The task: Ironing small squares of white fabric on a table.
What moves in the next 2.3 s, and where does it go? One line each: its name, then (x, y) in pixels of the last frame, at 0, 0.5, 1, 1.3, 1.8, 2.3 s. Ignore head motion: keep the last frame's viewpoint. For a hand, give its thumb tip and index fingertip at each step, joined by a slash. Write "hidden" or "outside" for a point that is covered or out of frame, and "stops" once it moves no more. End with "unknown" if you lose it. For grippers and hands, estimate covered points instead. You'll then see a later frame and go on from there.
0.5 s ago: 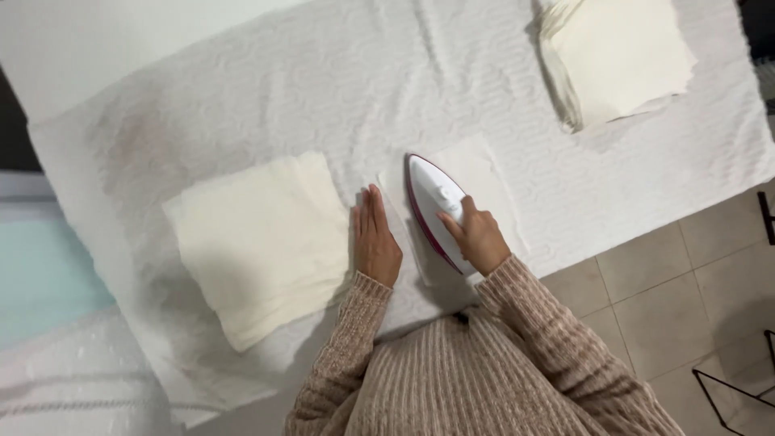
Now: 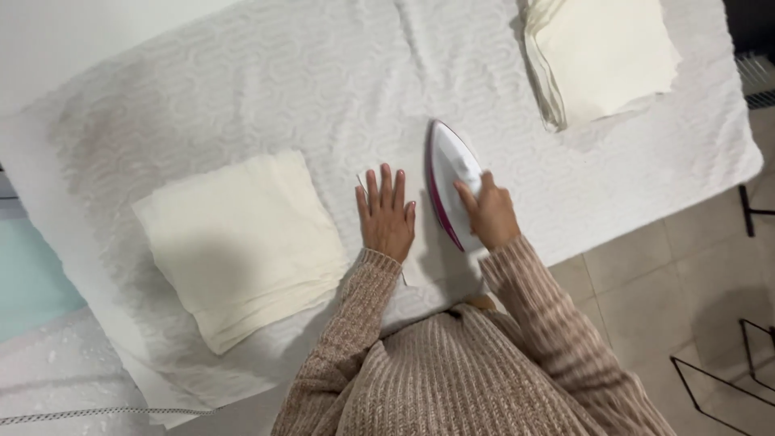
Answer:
white and magenta iron: (458, 183) (473, 176) (402, 191) (397, 197) (427, 246) (433, 238)
left hand: (413, 199)/(399, 169) (410, 202)/(397, 172) (352, 224)/(315, 208) (353, 231)/(321, 209) (357, 233)/(329, 205) (364, 234)/(337, 200)
right hand: (450, 184)/(473, 192) (466, 175)/(487, 189) (394, 200)/(416, 195) (389, 201)/(413, 196) (421, 257)/(441, 251) (430, 247)/(451, 240)

